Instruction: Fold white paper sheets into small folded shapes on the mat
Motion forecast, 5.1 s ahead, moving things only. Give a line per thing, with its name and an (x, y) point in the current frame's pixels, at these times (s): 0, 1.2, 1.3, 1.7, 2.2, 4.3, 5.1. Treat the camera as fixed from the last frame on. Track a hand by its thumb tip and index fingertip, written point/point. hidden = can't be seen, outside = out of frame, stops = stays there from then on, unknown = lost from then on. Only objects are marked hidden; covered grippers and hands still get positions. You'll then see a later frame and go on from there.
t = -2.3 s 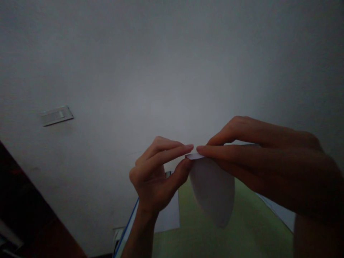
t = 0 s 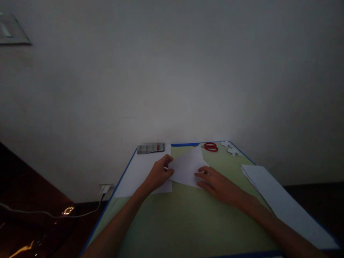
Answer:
folded white paper sheet: (188, 168) (195, 189) (196, 188) (196, 189) (199, 191) stops
left hand: (172, 170)/(173, 164) (193, 156)/(192, 169) (195, 158)/(193, 170) (193, 167)/(191, 166) (195, 164)/(195, 169) (197, 163)/(199, 170) (196, 162)/(200, 170)
right hand: (200, 183)/(194, 177) (205, 171)/(198, 170) (205, 172)/(198, 169) (205, 170)/(199, 169) (205, 171)/(200, 170) (206, 174)/(199, 173) (205, 177)/(199, 173)

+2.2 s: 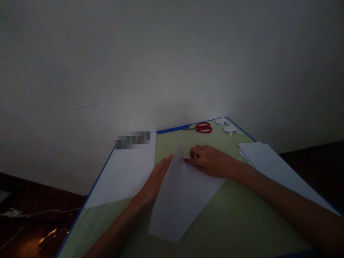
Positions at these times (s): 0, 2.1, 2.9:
right hand: (192, 163)/(186, 162) (193, 167)/(185, 166) (192, 171)/(185, 167)

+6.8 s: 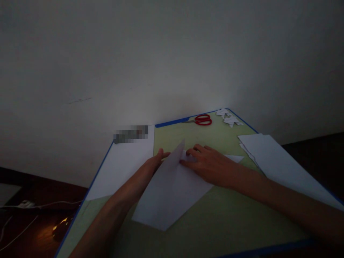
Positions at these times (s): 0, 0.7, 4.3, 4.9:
left hand: (165, 150)/(177, 154) (165, 149)/(175, 153) (158, 148)/(169, 155) unknown
right hand: (192, 165)/(181, 163) (192, 167)/(180, 163) (186, 178)/(178, 171) (186, 178)/(178, 171)

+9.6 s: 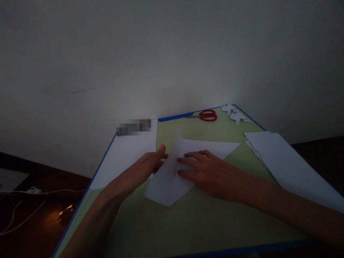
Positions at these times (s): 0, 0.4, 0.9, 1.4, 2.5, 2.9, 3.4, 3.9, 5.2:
folded white paper sheet: (176, 169) (175, 167) (176, 164) (187, 166) (190, 163) (187, 162) (189, 163) (188, 162) (184, 164)
left hand: (168, 150)/(176, 163) (162, 147)/(174, 157) (147, 179)/(168, 175) (136, 186)/(169, 170) (133, 196)/(158, 169) (173, 213)/(168, 183) (169, 211)/(165, 186) (169, 212)/(165, 185) (167, 220)/(165, 200)
right hand: (193, 177)/(181, 176) (191, 181)/(181, 180) (194, 188)/(175, 184) (191, 197)/(173, 187) (191, 196)/(173, 186) (193, 196)/(174, 185) (188, 200)/(175, 193) stops

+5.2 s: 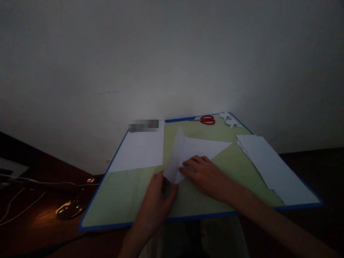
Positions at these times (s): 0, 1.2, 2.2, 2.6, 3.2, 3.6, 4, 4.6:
folded white paper sheet: (188, 150) (192, 151) (190, 153) (189, 154) (190, 160) (195, 157) (193, 165) (194, 170)
left hand: (175, 184)/(173, 174) (173, 187)/(176, 172) (174, 190)/(174, 189) (166, 176)/(169, 176) (166, 179)/(171, 166) (165, 180)/(175, 167) (164, 189)/(181, 175) (189, 148)/(189, 145)
right hand: (190, 176)/(180, 171) (187, 186)/(180, 183) (188, 185)/(177, 179) (189, 184)/(177, 178) (191, 150)/(189, 143) (203, 134)/(198, 133) (194, 143)/(190, 139) (195, 152)/(190, 135)

